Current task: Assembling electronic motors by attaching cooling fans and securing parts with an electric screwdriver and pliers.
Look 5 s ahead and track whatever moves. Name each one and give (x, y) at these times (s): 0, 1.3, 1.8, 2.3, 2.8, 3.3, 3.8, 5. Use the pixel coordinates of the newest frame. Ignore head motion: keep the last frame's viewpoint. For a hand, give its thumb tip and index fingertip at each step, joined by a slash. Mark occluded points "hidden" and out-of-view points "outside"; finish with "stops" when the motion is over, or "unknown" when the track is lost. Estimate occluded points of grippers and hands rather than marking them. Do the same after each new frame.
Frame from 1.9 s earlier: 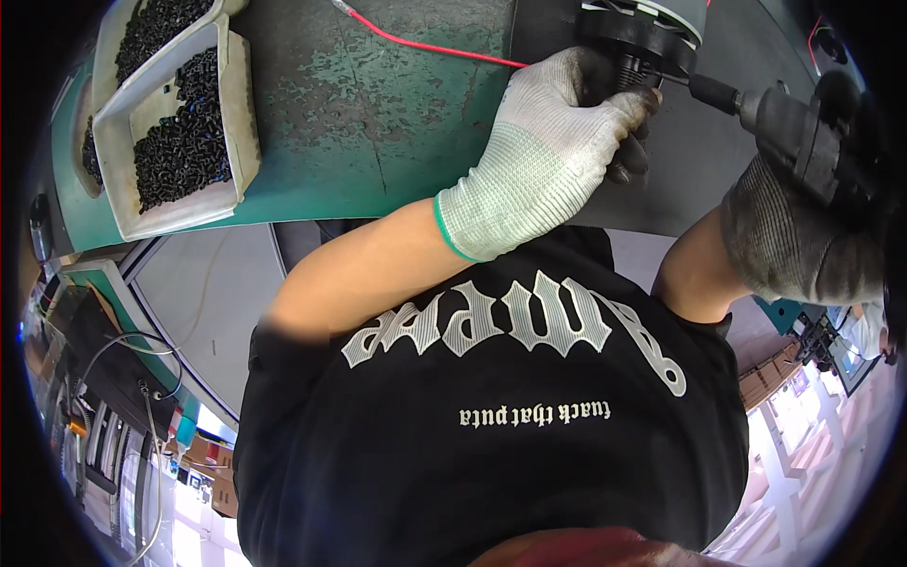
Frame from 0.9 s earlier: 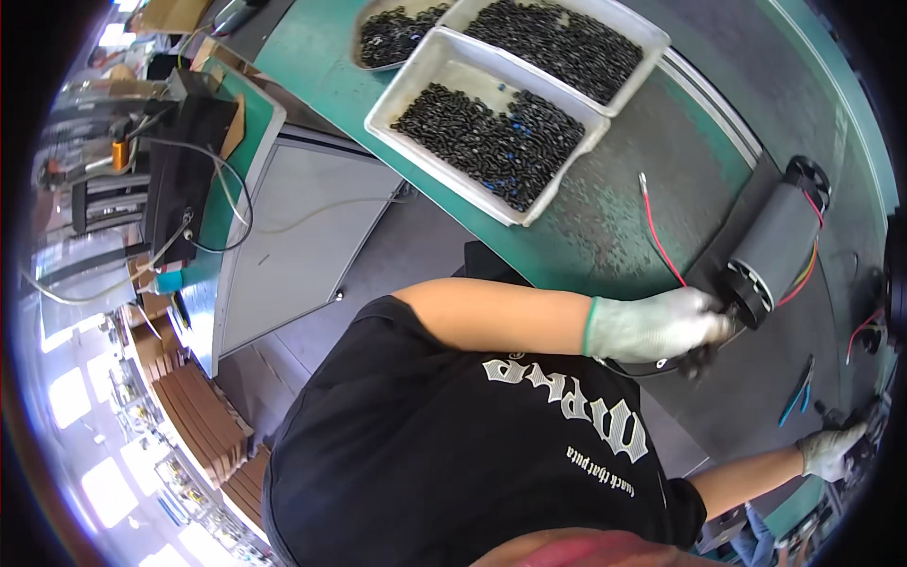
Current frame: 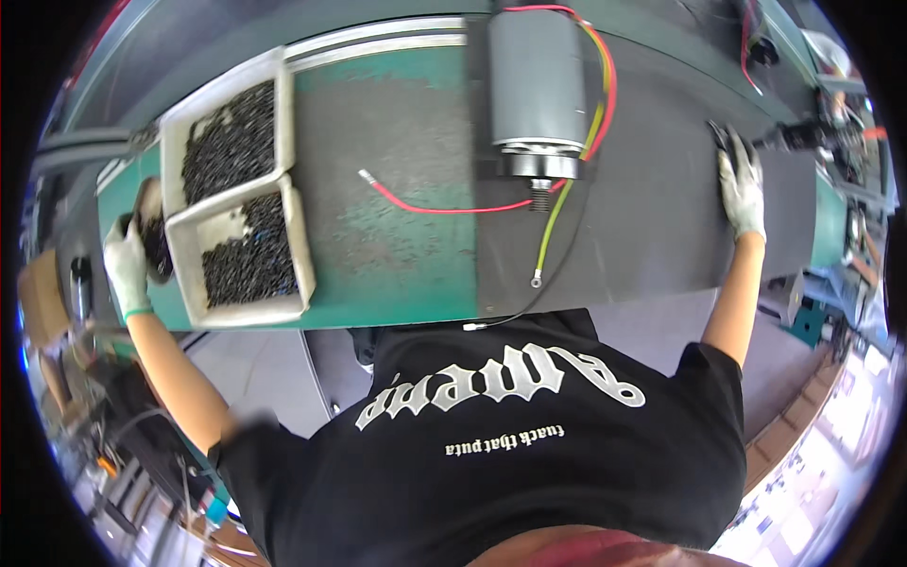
blue-handled pliers: (723, 145) (713, 126) (711, 126) (711, 126) (715, 125) (692, 167) (704, 159) (662, 105)
small black retaining ring: hidden hidden hidden (132, 216) (164, 200) (261, 165) (608, 146) (607, 91)
left hand: (130, 217)/(130, 212) (134, 213)/(133, 209) (126, 218)/(124, 212) (121, 217)/(120, 204) (133, 218)/(134, 196) (515, 126)/(475, 82) (608, 134)/(575, 68) (606, 76)/(596, 55)
right hand: (723, 156)/(734, 131) (721, 133)/(712, 126) (719, 131)/(711, 124) (718, 133)/(707, 128) (706, 135)/(706, 126) (674, 173)/(683, 100) (699, 199)/(727, 88) (686, 149)/(668, 76)

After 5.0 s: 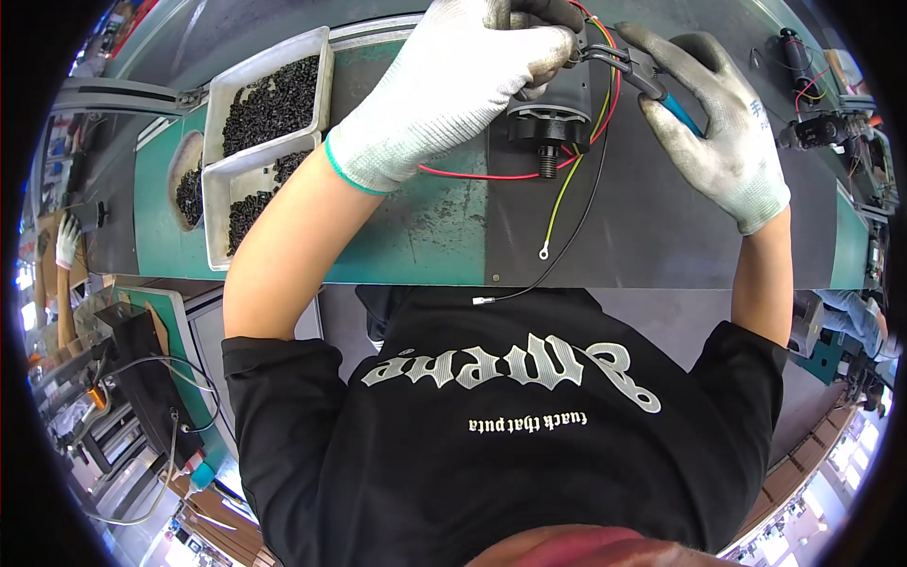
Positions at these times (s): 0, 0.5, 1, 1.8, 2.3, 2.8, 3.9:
gray cylindrical motor with black fan and wires: (561, 88) (550, 55) (603, 50) (624, 169) (650, 74) outside outside
blue-handled pliers: (646, 79) (652, 36) (746, 149) (765, 77) (708, 104) stops
left hand: (569, 35)/(567, 26) outside (715, 93)/outside (650, 286)/(669, 121) (667, 105)/outside (450, 314)/(444, 255) (198, 235)/(189, 228)
right hand: (660, 104)/(633, 38) (656, 34)/(637, 22) (733, 177)/(702, 109) (738, 54)/outside (560, 160)/(575, 90) outside (650, 241)/(659, 186)

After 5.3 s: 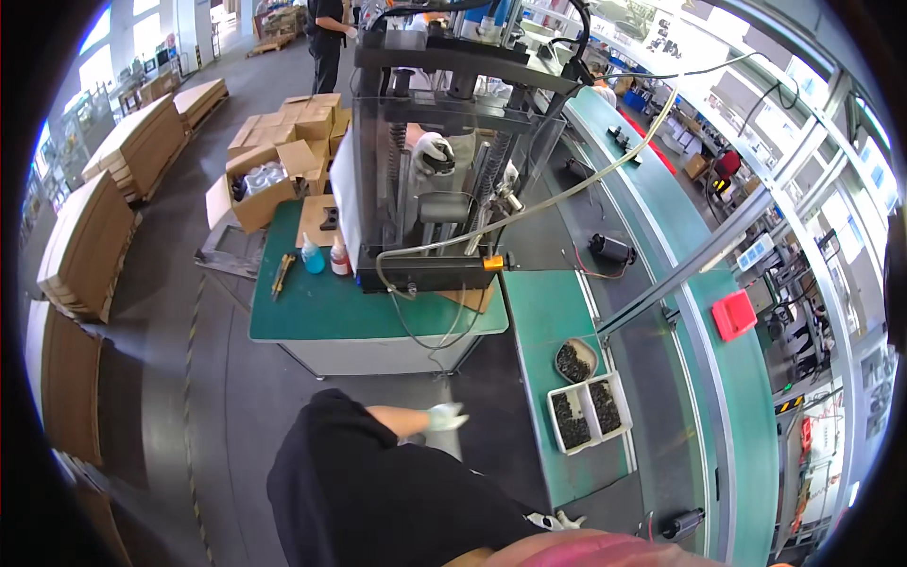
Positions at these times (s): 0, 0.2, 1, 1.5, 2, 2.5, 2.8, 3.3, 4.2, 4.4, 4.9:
left hand: (464, 420)/(458, 410) (373, 428)/(365, 428) (426, 515)/(415, 507) (380, 524)/(373, 518) (404, 532)/(396, 521) (383, 509)/(376, 503) (371, 506)/(364, 501) (380, 518)/(371, 509) (362, 515)/(356, 512) (349, 515)/(342, 512) (369, 504)/(360, 495)
right hand: (556, 515)/(585, 520) (556, 510)/(578, 517) outside outside outside outside outside outside outside stops

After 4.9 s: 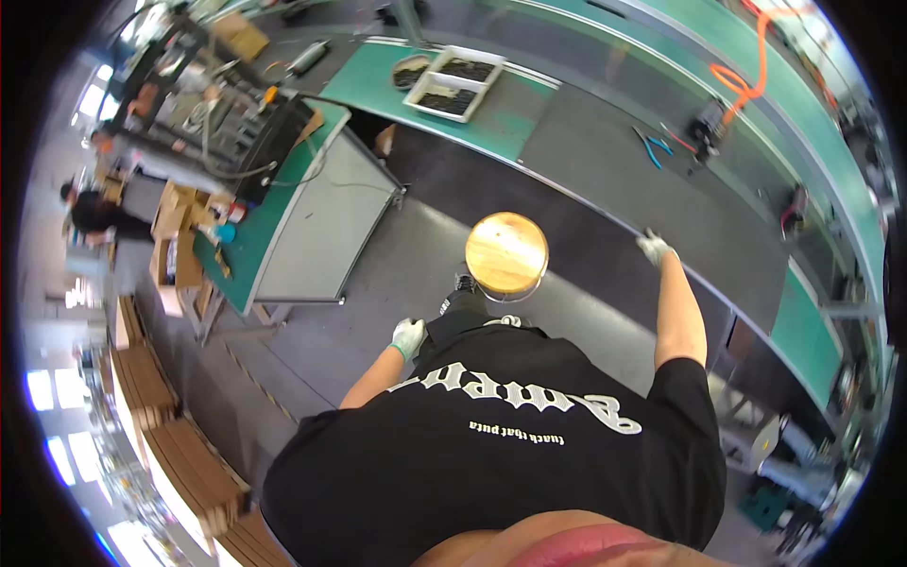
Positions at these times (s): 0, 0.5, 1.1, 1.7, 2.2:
left hand: (421, 322)/(415, 326) (400, 326)/(392, 327) (417, 341)/(414, 347) (434, 304)/(434, 311) (392, 361)/(390, 359)
right hand: (632, 242)/(637, 231) (630, 238)/(643, 228) (573, 360)/(574, 357) (590, 276)/(584, 281) (578, 335)/(571, 343)

